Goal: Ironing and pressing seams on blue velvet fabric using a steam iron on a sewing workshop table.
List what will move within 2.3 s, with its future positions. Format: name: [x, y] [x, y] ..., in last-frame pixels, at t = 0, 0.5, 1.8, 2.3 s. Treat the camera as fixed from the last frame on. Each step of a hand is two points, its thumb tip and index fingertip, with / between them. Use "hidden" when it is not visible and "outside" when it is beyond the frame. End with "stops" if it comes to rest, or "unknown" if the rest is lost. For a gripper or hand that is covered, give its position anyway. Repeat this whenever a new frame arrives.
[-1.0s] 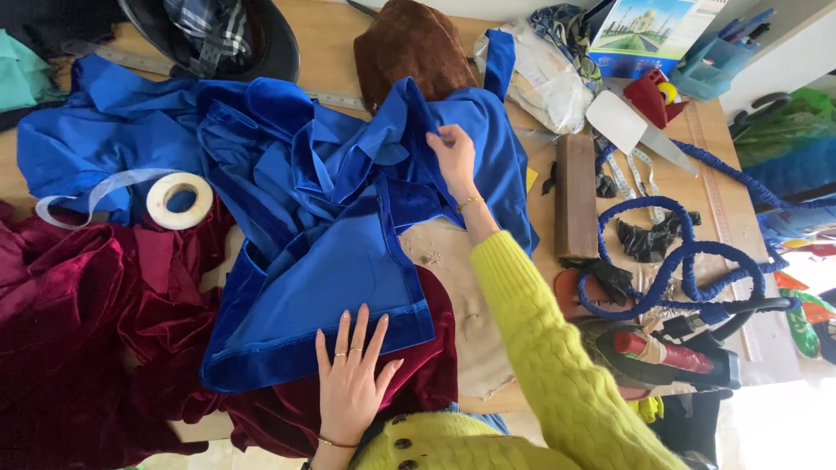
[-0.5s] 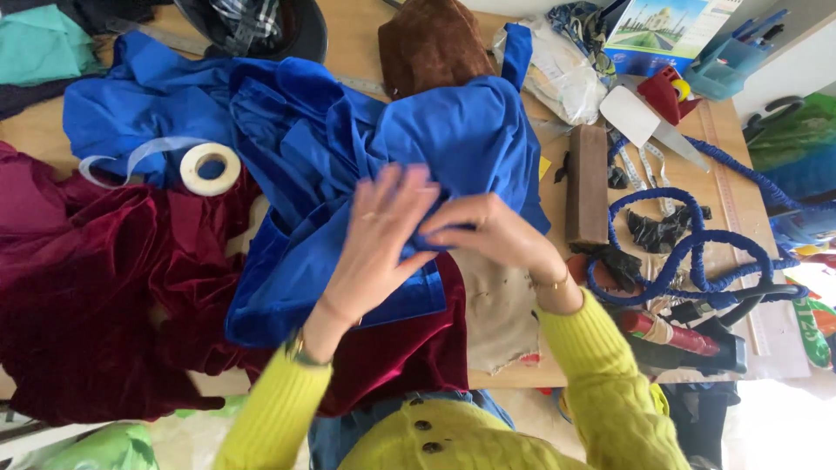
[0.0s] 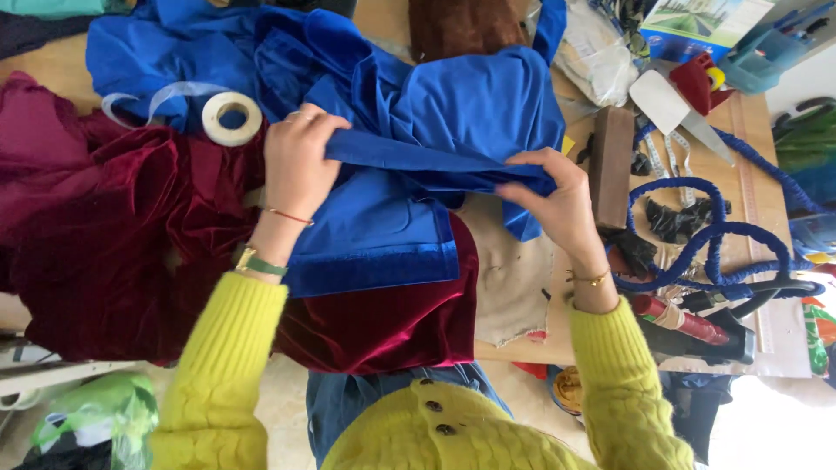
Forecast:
blue velvet garment: [398, 144] [399, 155] [406, 184] [426, 170]
steam iron with red handle: [682, 326] [682, 326] [682, 326] [653, 314]
left hand: [333, 147]/[351, 130] [301, 211]/[317, 206] [454, 300]/[448, 251] [450, 293]/[447, 248]
right hand: [497, 189]/[505, 161] [529, 223]/[515, 205] [517, 273]/[530, 240] [636, 321]/[660, 291]

